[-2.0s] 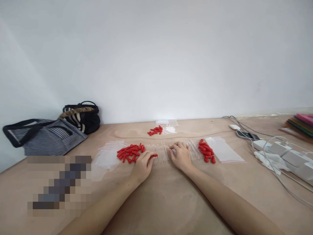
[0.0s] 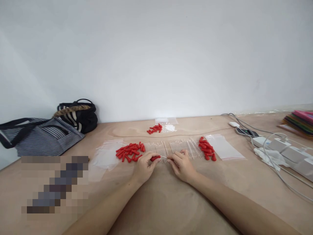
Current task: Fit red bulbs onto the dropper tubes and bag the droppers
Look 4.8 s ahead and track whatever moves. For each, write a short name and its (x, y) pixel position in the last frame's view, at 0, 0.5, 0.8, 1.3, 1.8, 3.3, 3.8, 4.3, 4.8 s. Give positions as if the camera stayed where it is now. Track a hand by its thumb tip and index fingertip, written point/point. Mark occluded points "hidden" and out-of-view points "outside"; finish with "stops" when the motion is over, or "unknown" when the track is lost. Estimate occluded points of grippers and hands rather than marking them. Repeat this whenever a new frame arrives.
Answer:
red rubber bulb: (155, 158) (157, 159) (158, 160) (157, 161) (157, 162) (165, 144) (168, 141) stops
clear dropper tube: (167, 158) (167, 160) (167, 161) (167, 160) (167, 161) (170, 151) (170, 148) (171, 149) (171, 151)
red rubber bulb: hidden hidden hidden hidden hidden hidden (137, 157) (137, 155) (155, 157)
left hand: (160, 158)/(160, 158) (159, 159)/(162, 160) (159, 160)/(163, 161) (160, 161)/(163, 161) (162, 164)/(163, 162) (145, 154)/(145, 151) (140, 156)/(138, 154) (141, 153)/(141, 154) (155, 158)/(159, 157)
right hand: (170, 159)/(167, 162) (170, 161)/(167, 163) (171, 162)/(168, 163) (170, 161)/(168, 163) (171, 161)/(167, 162) (171, 151)/(171, 156) (169, 147)/(170, 147) (166, 149)/(167, 150) (184, 153)/(178, 153)

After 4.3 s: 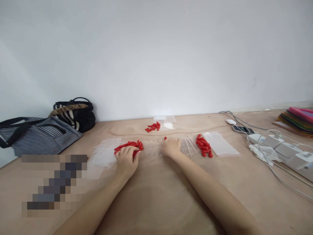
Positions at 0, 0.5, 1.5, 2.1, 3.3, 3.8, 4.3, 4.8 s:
red rubber bulb: (135, 153) (152, 155) (154, 158) (155, 160) (150, 156) (155, 159) (155, 161) (156, 162)
clear dropper tube: hidden (172, 150) (166, 156) (167, 159) (168, 157) (166, 159) stops
left hand: (139, 151)/(139, 152) (153, 156)/(156, 155) (158, 157)/(160, 156) (159, 159)/(161, 159) (152, 157)/(155, 153) (159, 161)/(160, 159) (160, 161)/(160, 159) (160, 164)/(163, 163)
right hand: (164, 147)/(165, 148) (181, 151)/(176, 150) (171, 161)/(167, 160) (173, 163)/(167, 161) (176, 159)/(171, 160) (170, 160)/(167, 161) (171, 163)/(166, 162) (173, 162)/(167, 163)

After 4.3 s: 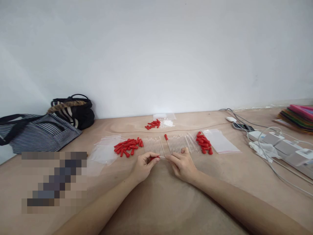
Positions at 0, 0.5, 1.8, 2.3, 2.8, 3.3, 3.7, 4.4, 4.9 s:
red rubber bulb: (155, 158) (156, 159) (155, 161) (164, 139) stops
clear dropper tube: (165, 157) (166, 159) (165, 160) (167, 146) stops
red rubber bulb: hidden hidden hidden hidden (127, 154) (127, 154) (156, 166) (158, 156) (157, 158)
clear dropper tube: hidden hidden hidden hidden hidden hidden (173, 146) (167, 156) (166, 156)
left hand: (160, 158)/(160, 157) (160, 161)/(163, 160) (161, 162)/(160, 161) (142, 147)/(141, 144) (133, 153)/(130, 151) (130, 152)/(128, 154) (153, 166)/(154, 166) (158, 158)/(161, 156) (160, 160)/(161, 158)
right hand: (171, 160)/(166, 159) (173, 159)/(167, 160) (167, 159)/(164, 164) (167, 147)/(166, 143) (164, 144)/(165, 144) (161, 144)/(162, 144) (177, 148)/(172, 145) (172, 156)/(167, 156) (172, 156)/(167, 155)

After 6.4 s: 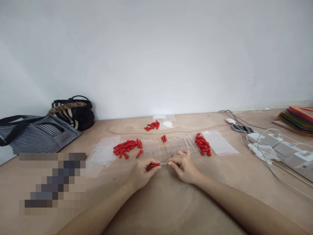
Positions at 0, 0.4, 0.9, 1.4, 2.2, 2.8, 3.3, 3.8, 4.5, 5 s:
red rubber bulb: (155, 165) (154, 165) (152, 164) (161, 139) stops
clear dropper tube: (165, 164) (165, 164) (163, 166) (163, 146) (163, 148) stops
red rubber bulb: (139, 153) (139, 153) (139, 153) (140, 152) (143, 154) (154, 166) (156, 160) (154, 162) (155, 164) (156, 167)
clear dropper tube: hidden hidden hidden hidden hidden (173, 153) (167, 160) (165, 162) (165, 164) (166, 166)
left hand: (159, 167)/(159, 165) (160, 167)/(160, 164) (159, 166)/(157, 164) (139, 152)/(135, 150) (145, 157)/(146, 150) (156, 167)/(157, 166) (157, 162)/(159, 160) (159, 162)/(159, 161) (160, 165)/(160, 165) (162, 169)/(162, 168)
right hand: (168, 162)/(167, 168) (168, 162)/(165, 167) (167, 168)/(168, 170) (164, 146)/(164, 145) (157, 145)/(159, 146) (177, 155)/(172, 154) (170, 161)/(165, 160) (168, 164)/(164, 165) (170, 166)/(163, 166) (170, 167)/(163, 166)

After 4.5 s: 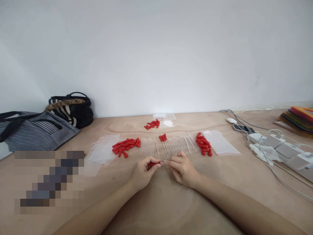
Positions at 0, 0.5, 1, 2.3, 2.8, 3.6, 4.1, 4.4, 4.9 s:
red rubber bulb: (155, 164) (156, 167) (155, 167) (156, 138) stops
clear dropper tube: (165, 164) (166, 166) (166, 166) (158, 146) (159, 147) stops
red rubber bulb: hidden hidden hidden (125, 153) (125, 154) (150, 165) (150, 166) (152, 161) (154, 163)
clear dropper tube: hidden hidden hidden hidden hidden (172, 163) (167, 166) (167, 163) (165, 163)
left hand: (159, 165)/(160, 164) (162, 168)/(162, 167) (160, 168)/(161, 166) (130, 149)/(129, 148) (124, 154)/(127, 154) (152, 167)/(153, 169) (154, 167)/(155, 168) (155, 163)/(156, 163) (157, 164)/(158, 164)
right hand: (170, 166)/(163, 166) (170, 167)/(163, 165) (168, 166)/(164, 167) (160, 144)/(160, 142) (158, 151)/(159, 150) (181, 163)/(184, 165) (170, 167)/(172, 165) (169, 162)/(170, 164) (167, 163)/(166, 166)

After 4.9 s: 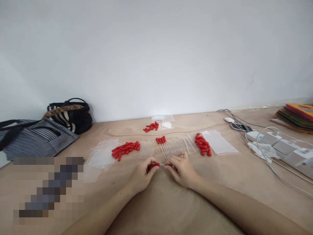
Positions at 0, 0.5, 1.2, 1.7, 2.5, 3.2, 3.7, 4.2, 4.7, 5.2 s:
red rubber bulb: (154, 166) (154, 168) (156, 171) (152, 167) (165, 137) stops
clear dropper tube: (165, 165) (165, 168) (165, 171) (164, 167) (168, 145) hidden hidden (170, 147) stops
red rubber bulb: hidden hidden hidden hidden (126, 152) (128, 151) (126, 150) (157, 169) (155, 168) (154, 168)
clear dropper tube: hidden hidden hidden hidden hidden hidden (169, 140) (169, 162) (166, 167) (165, 168)
left hand: (158, 167)/(158, 167) (159, 168)/(158, 170) (161, 173)/(160, 173) (157, 168)/(157, 166) (130, 151)/(130, 150) (131, 150)/(131, 147) (130, 146)/(130, 146) (160, 171)/(162, 170) (158, 168)/(161, 167) (157, 168)/(161, 166)
right hand: (168, 165)/(167, 168) (169, 167)/(166, 171) (168, 171)/(166, 171) (171, 167)/(171, 169) (167, 146)/(169, 144) (153, 149)/(155, 148) (168, 143)/(170, 149) (176, 165)/(175, 167) (172, 170)/(170, 173) (169, 172)/(166, 173)

